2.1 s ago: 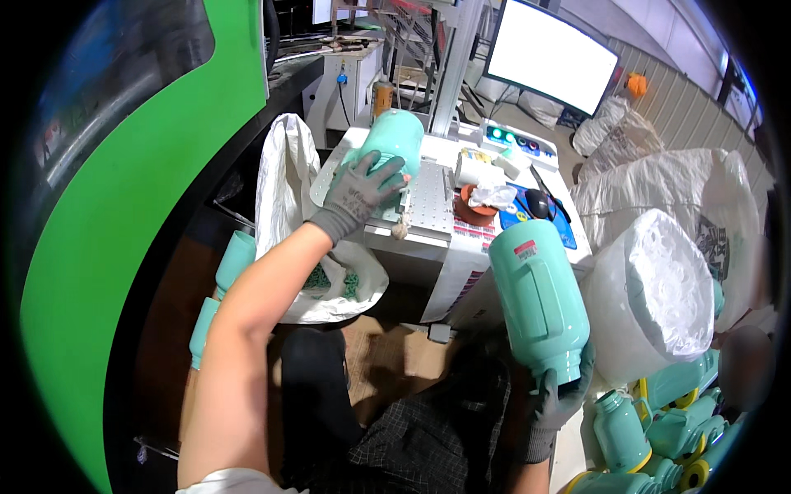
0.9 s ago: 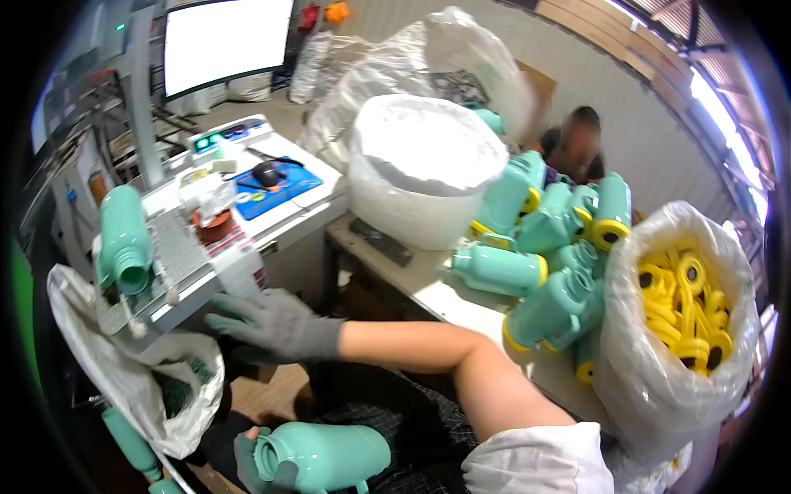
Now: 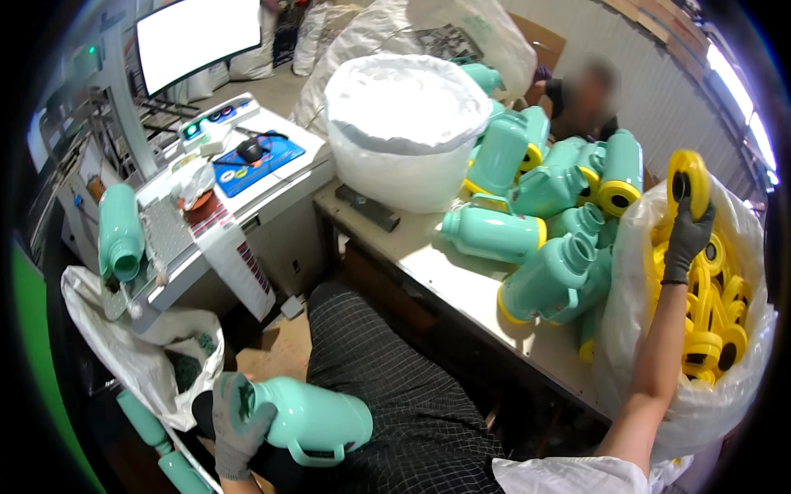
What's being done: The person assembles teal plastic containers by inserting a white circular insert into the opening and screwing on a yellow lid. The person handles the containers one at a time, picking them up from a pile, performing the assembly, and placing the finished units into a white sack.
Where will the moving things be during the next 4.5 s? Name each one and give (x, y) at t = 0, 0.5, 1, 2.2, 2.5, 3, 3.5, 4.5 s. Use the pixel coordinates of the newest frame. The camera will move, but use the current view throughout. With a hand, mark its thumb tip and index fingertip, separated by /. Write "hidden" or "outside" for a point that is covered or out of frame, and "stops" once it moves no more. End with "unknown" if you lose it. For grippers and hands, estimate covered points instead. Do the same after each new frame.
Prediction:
teal plastic container: (309, 420) (247, 381) (258, 355) hidden hidden hidden hidden hidden
teal plastic container: (143, 420) (143, 420) (143, 420) (143, 420) (139, 425) (153, 463) (280, 427) (277, 455)
yellow screw lid: (687, 185) (307, 310) (336, 306) hidden hidden hidden hidden hidden
teal cross-shaped plastic sprue: hidden hidden hidden hidden hidden hidden (292, 413) (259, 328)
left hand: (271, 411)/(246, 381) (244, 414)/(249, 406) (238, 407)/(246, 401) (180, 428)/(170, 434) (147, 408)/(129, 397) (191, 477)/(179, 478) (271, 471)/(193, 447) (345, 464)/(284, 417)
right hand: (685, 194)/(696, 191) (317, 330)/(312, 291) (348, 329)/(340, 301) unknown

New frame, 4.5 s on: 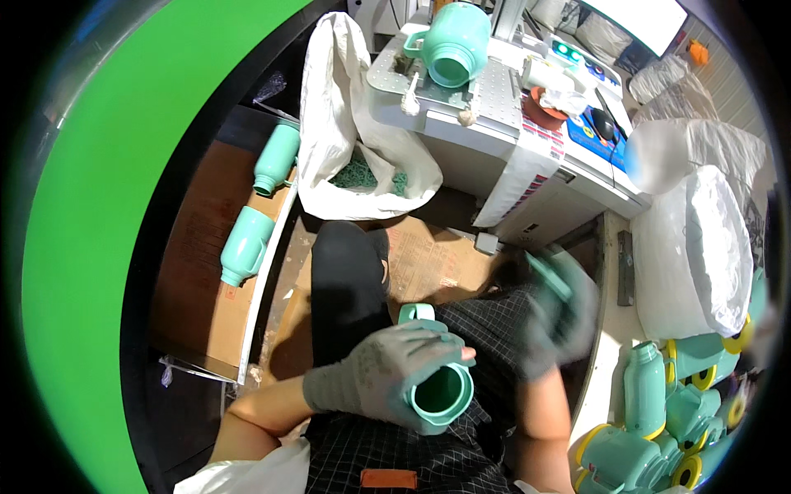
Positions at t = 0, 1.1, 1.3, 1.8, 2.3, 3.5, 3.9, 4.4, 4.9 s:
teal plastic container: (430, 370) (520, 378) (520, 370) (511, 359) (498, 360) (497, 373) (511, 382) (597, 310) (604, 309)
white ring insert: hidden hidden hidden hidden (497, 317) (466, 358) hidden hidden hidden
left hand: (445, 424)/(470, 349) (478, 385)/(503, 331) (481, 383)/(507, 327) (484, 374)/(501, 291) (473, 374)/(486, 341) (454, 346)/(462, 328) (463, 364)/(476, 323) (550, 155)/(547, 142) (545, 179)/(544, 170)
right hand: (527, 280)/(549, 250) (717, 298)/(719, 290) (721, 296)/(725, 289) (667, 310)/(678, 293) (483, 359)/(500, 343) (439, 387)/(467, 376) (491, 418)/(528, 381) (556, 380)/(604, 365) (536, 381)/(598, 368)

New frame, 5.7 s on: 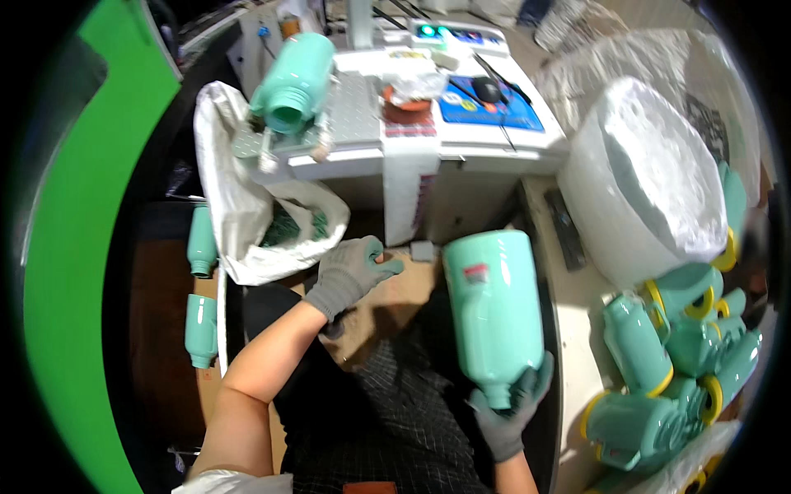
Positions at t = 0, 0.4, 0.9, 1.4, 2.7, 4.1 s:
teal plastic container: (295, 80) (292, 73) (288, 348) (327, 373) (370, 392) (418, 371)
teal plastic container: (494, 314) (517, 244) (316, 81) (316, 71) (302, 78) (302, 78)
red and white sticker: (476, 272) (514, 182) hidden hidden hidden hidden
left hand: (399, 265)/(376, 253) (293, 127)/(308, 95) (326, 370)/(280, 305) (344, 382)/(324, 324) (374, 377)/(356, 323) (354, 339)/(371, 327)
right hand: (476, 391)/(530, 362) (527, 349)/(588, 298) (348, 147)/(331, 94) (304, 120)/(287, 90) (720, 423)/(722, 423) (471, 448)/(513, 400)

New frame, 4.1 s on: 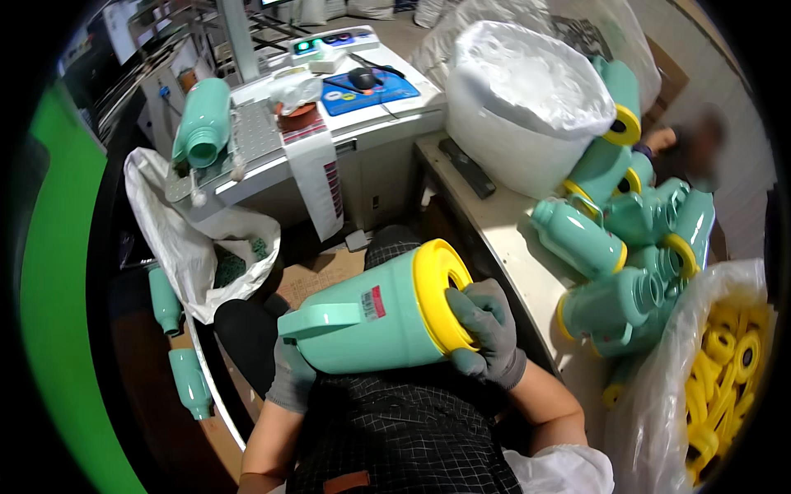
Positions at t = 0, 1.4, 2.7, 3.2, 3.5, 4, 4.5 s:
teal plastic container: (365, 321) (431, 325) hidden hidden hidden hidden hidden
teal plastic container: (190, 382) (190, 382) (190, 382) (190, 382) (187, 399) (225, 304) (360, 362)
yellow screw lid: (445, 296) (470, 337) hidden hidden hidden hidden (704, 244)
left hand: (306, 327)/(317, 313) (246, 299)/(263, 281) (323, 313)/(304, 292) (207, 364)/(194, 372) (228, 404)/(201, 397) (222, 366)/(193, 349) (412, 386)/(422, 353)
right hand: (438, 359)/(446, 297) (527, 257)/(498, 220) (678, 212)/(692, 202) (456, 211)/(453, 183) (358, 305)/(341, 272) (279, 348)/(280, 286) (424, 339)/(414, 332)

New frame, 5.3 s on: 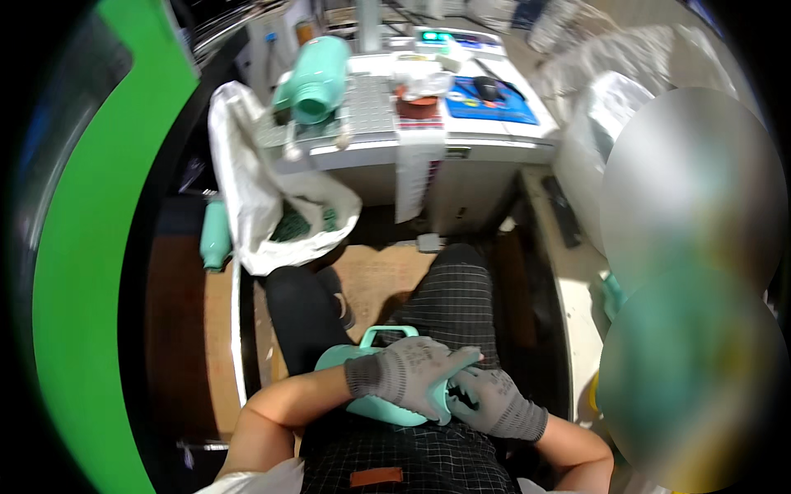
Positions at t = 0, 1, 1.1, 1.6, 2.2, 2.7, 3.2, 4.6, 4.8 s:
teal plastic container: (377, 385) (355, 373) (317, 369) (389, 355) (399, 344) (389, 362) (387, 363) (397, 358) (408, 352)
left hand: (440, 416)/(476, 348) (376, 425)/(395, 364) (338, 404)/(346, 336) (398, 371)/(400, 315) (406, 350)/(413, 306) (401, 365)/(399, 344) (396, 376)/(398, 353) (451, 309)/(452, 292) (427, 218)/(405, 204)
right hand: (446, 404)/(450, 391) (379, 265)/(388, 229) (438, 306)/(443, 296) (663, 181)/(664, 169) (638, 136)/(641, 135) (407, 319)/(397, 319) (399, 385)/(394, 347) (431, 354)/(441, 339) (446, 358)/(456, 334)

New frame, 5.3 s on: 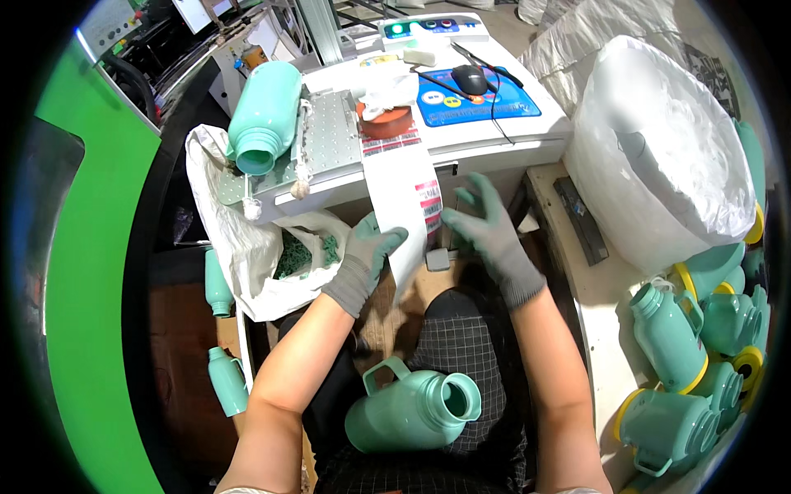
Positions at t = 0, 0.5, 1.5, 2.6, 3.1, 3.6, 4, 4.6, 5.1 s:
teal plastic container: (265, 116) (265, 116) (265, 116) (265, 116) (265, 116) (265, 116) (258, 111) (328, 427) (340, 432)
teal plastic container: (410, 412) (410, 412) (410, 412) (406, 412) (372, 399) (376, 387) (490, 266) (244, 113) (264, 114)
red and white sticker: hidden (427, 194) (421, 189) hidden (326, 387) (359, 330) (500, 170) hidden hidden
strip of sticker labels: (403, 204) (401, 169) (401, 167) (398, 196) stops
left hand: (406, 232)/(405, 215) (415, 202)/(409, 185) (410, 194)/(402, 185) (466, 484)/(480, 473) (302, 394)/(304, 386) (263, 359)/(239, 347) (270, 159)/(285, 136) (334, 413)/(311, 374) (323, 430)/(306, 380)
right hand: (453, 211)/(457, 191) (424, 204)/(419, 193) (416, 204)/(412, 193) (481, 454)/(497, 405) (414, 462)/(453, 391) (456, 425)/(467, 367) (565, 355)/(571, 290) (263, 163)/(246, 114) (265, 167)/(253, 137)

